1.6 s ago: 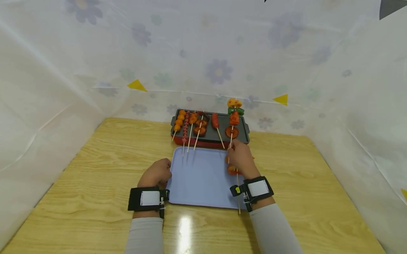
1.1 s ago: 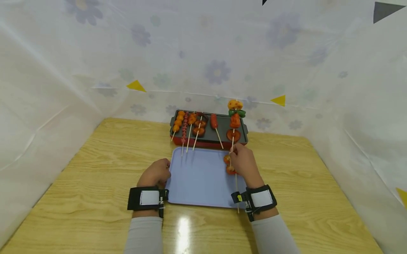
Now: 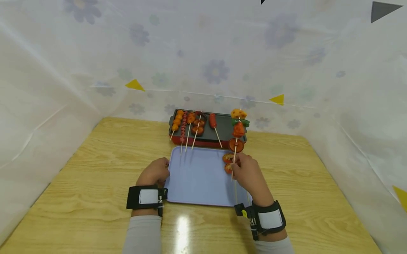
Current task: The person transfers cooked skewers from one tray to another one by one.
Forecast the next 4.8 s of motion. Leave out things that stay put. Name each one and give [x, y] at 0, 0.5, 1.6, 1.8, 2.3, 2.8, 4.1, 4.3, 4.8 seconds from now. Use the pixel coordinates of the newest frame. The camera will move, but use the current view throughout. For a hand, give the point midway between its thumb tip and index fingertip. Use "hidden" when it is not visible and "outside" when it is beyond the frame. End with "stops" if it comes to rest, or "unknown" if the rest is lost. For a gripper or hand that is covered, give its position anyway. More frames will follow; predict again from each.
mixed vegetable and meat skewer: [238, 131] [237, 142] [227, 160] [226, 161] [226, 161] [224, 163] stops
right hand: [235, 164] [234, 174] [228, 193] [227, 194] [227, 194] [225, 194] [238, 164] [236, 162] [232, 152]

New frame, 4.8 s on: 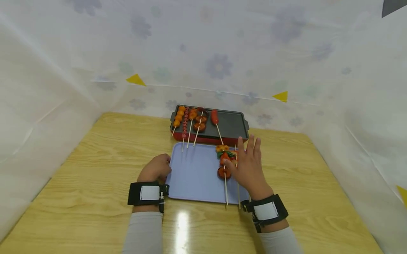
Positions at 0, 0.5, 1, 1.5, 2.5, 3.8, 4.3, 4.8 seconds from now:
right hand: [234, 150] [225, 138] [223, 137] [221, 136] [224, 143] stops

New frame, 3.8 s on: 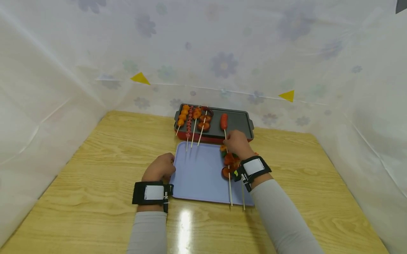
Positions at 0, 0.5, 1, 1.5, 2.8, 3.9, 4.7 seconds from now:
red sausage skewer: [225, 125] [225, 126] [226, 123] [228, 125] [225, 150] [219, 160] [220, 160]
right hand: [228, 143] [228, 144] [227, 143] [227, 147] [228, 172] [224, 179] [229, 146]

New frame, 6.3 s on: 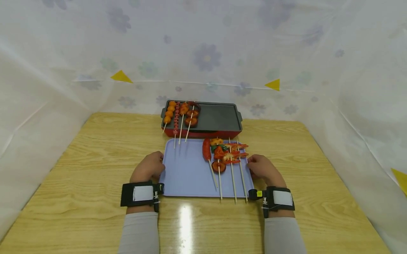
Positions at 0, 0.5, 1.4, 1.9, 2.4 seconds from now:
left hand: [164, 164] [164, 164] [166, 126] [182, 126] [195, 127]

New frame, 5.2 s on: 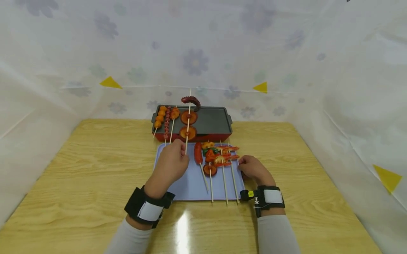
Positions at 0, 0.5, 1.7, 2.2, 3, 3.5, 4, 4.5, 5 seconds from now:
mushroom and octopus skewer: [188, 125] [177, 134] [184, 157] [184, 162] stops
left hand: [187, 153] [177, 164] [180, 182] [177, 187] [178, 187] [181, 186] [181, 173] [182, 147] [173, 141]

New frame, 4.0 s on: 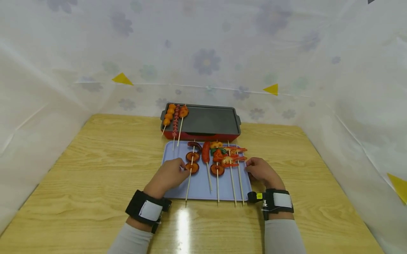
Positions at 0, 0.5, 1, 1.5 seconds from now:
left hand: [189, 172] [191, 146] [183, 140] [190, 132]

